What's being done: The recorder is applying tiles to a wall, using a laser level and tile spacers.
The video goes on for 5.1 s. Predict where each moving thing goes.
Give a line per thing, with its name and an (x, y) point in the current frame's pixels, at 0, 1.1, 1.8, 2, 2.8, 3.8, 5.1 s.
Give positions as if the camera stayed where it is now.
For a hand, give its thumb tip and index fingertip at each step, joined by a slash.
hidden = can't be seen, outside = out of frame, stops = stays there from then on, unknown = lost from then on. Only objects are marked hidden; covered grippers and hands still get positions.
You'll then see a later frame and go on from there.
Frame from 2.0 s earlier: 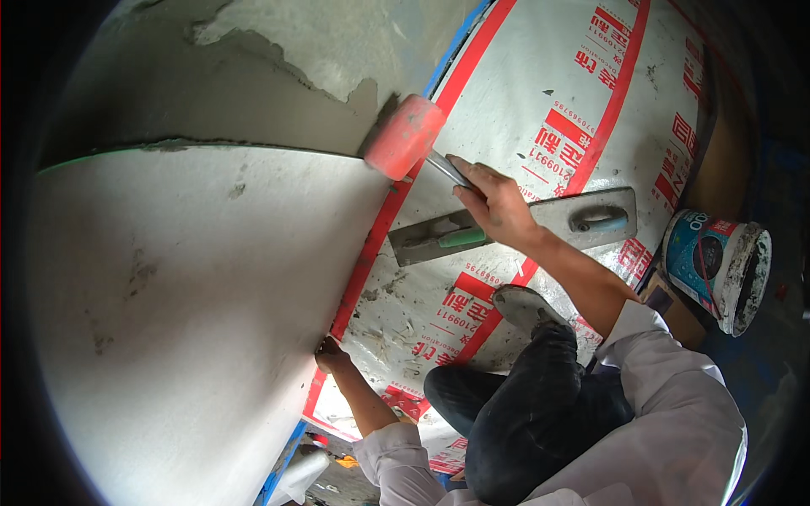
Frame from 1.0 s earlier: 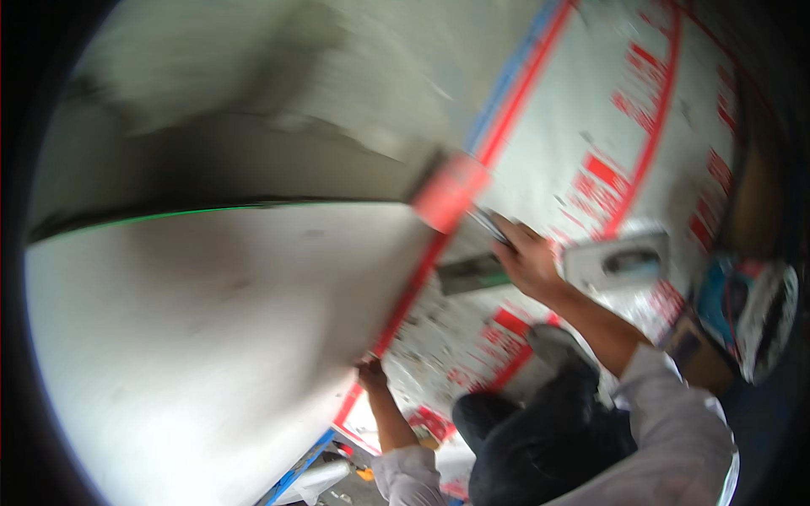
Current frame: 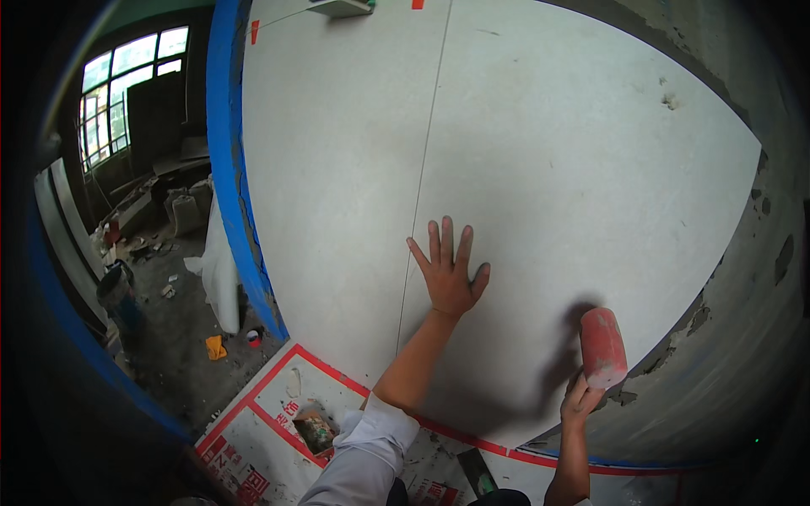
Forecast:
bunch of red-black tile levelers: hidden hidden hidden hidden hidden (200, 401) (223, 370)
left hand: (487, 261)/(471, 225) (477, 278)/(452, 248) (348, 504)/outside (227, 434)/(236, 446) (174, 403)/(173, 407) (197, 401)/(200, 399) (214, 366)/(224, 365)
right hand: (588, 367)/(577, 378) (479, 254)/(483, 236) (507, 470)/(513, 475) (461, 429)/(474, 430) (233, 344)/(239, 346) (243, 336)/(245, 333) (217, 363)/(221, 361)

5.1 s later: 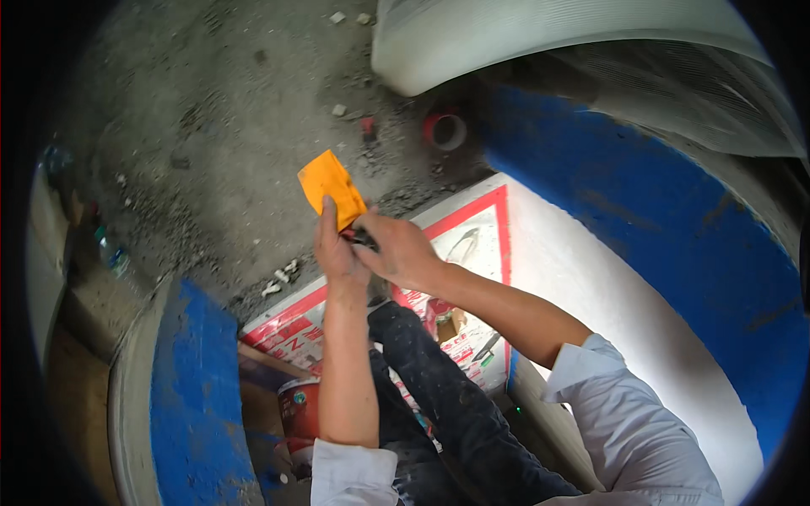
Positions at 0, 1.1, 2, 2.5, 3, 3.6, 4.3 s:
yellow cloth: (330, 186) (168, 141) stops
bunch of red-black tile levelers: (357, 237) (362, 261) (419, 139) (390, 339) (134, 243) (206, 265) (326, 293)
left hand: (320, 202)/(345, 189) (327, 215)/(351, 205) (414, 146)/(399, 144) (376, 336)/(399, 340) (121, 223)/(130, 233) (117, 208)/(109, 217) (329, 292)/(330, 270)
right hand: (361, 245)/(367, 227) (356, 260)/(360, 232) (501, 122)/(493, 99) (443, 329)/(436, 319) (482, 338)/(477, 328) (442, 436)/(444, 433) (522, 426)/(518, 427)

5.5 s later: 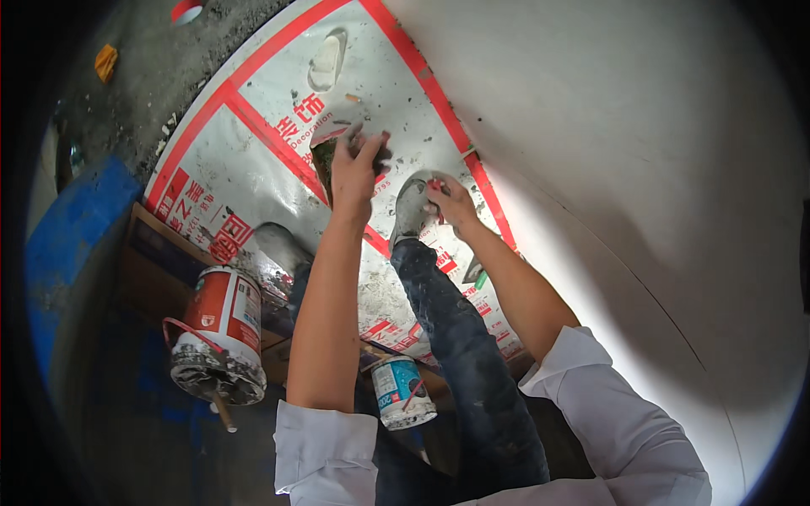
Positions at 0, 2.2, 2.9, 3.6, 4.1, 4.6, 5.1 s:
bunch of red-black tile levelers: (372, 152) (426, 97) stops
red-black tile leveler: hidden (397, 209) (462, 162) (475, 151) stops
left hand: (377, 135)/(365, 123) (409, 209)/(411, 206) (462, 170)/(461, 163) (466, 154)/(466, 151) (468, 158)/(469, 155) stops
right hand: (428, 192)/(432, 176) (433, 206)/(431, 198) (459, 197)/(448, 204) (447, 205)/(444, 207) (445, 208)/(443, 210) (464, 192)/(461, 191) (484, 159)/(476, 151)

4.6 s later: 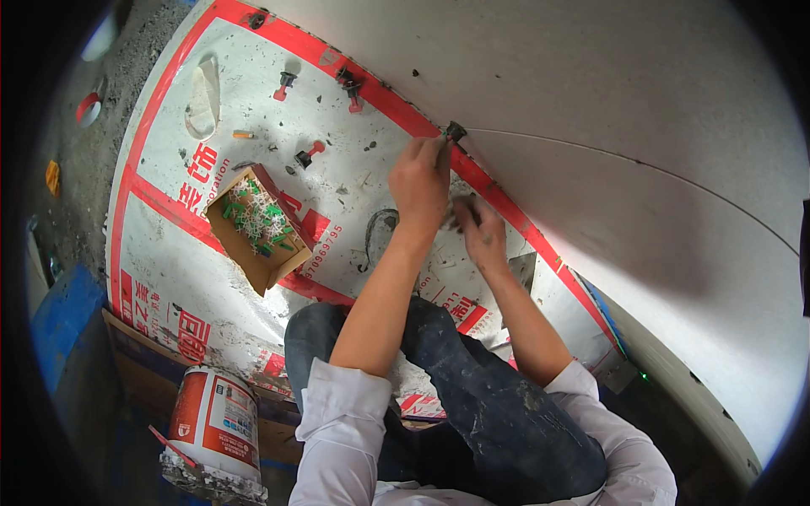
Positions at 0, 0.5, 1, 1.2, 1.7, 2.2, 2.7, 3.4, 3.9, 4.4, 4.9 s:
left hand: (450, 145)/(443, 140) (451, 147)/(445, 142) (446, 150)/(444, 145) (446, 150)/(444, 144) (445, 147)/(440, 139) (443, 151)/(438, 147) (450, 142)/(449, 147) (450, 145)/(450, 151) stops
right hand: (459, 205)/(458, 205) (470, 143)/(455, 137) (458, 136)/(453, 145) (460, 142)/(456, 146) (466, 138)/(444, 128) (458, 135)/(452, 139) (471, 157)/(459, 158) (466, 133)/(455, 131) (465, 137)/(453, 132) (463, 135)/(452, 135) (470, 133)/(458, 136)

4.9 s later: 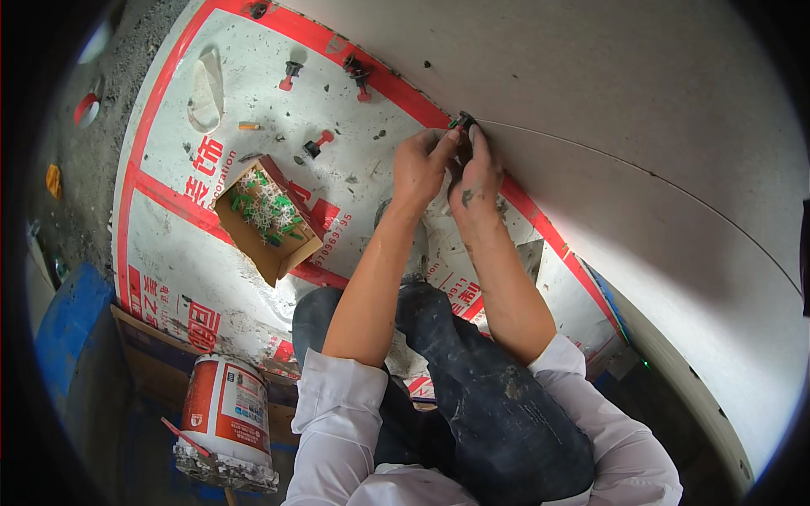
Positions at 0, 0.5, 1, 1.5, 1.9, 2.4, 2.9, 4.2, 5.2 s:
red-black tile leveler: hidden hidden hidden hidden hidden hidden hidden (481, 210) (571, 143)
left hand: (459, 133)/(459, 148) (457, 132)/(457, 145) (470, 128)/(458, 118) (462, 128)/(449, 124) (451, 137)/(445, 144) (446, 134)/(446, 151) (443, 127)/(440, 145) (460, 240)/(451, 232) (544, 162)/(538, 149)
right hand: (479, 125)/(467, 127) (474, 127)/(454, 120) (451, 138)/(449, 125) (448, 141)/(446, 138) (462, 120)/(463, 131) (457, 118)/(461, 135) (468, 119)/(459, 130) (617, 227)/(563, 236) (457, 262)/(447, 264)

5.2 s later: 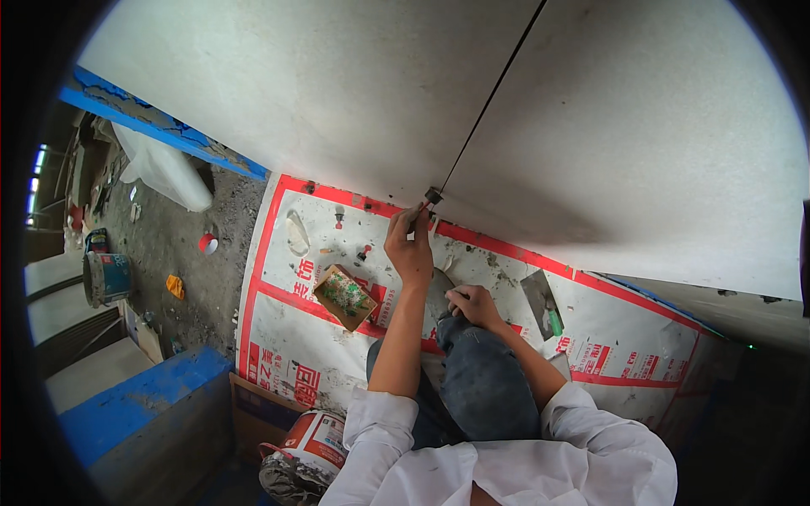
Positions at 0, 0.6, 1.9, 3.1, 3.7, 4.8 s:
red-black tile leveler: (433, 197) (445, 193) (447, 193) (458, 188) (452, 192) (447, 195)
left hand: (424, 212)/(420, 208) (442, 207)/(441, 210) (443, 205)/(445, 212) (450, 204)/(452, 202) (447, 212)/(450, 219) (438, 208)/(451, 221)
right hand: (449, 291)/(450, 297) (453, 281)/(457, 287) (471, 222)/(461, 223) (473, 189)/(459, 190) (449, 192)/(452, 209) (456, 200)/(442, 204)

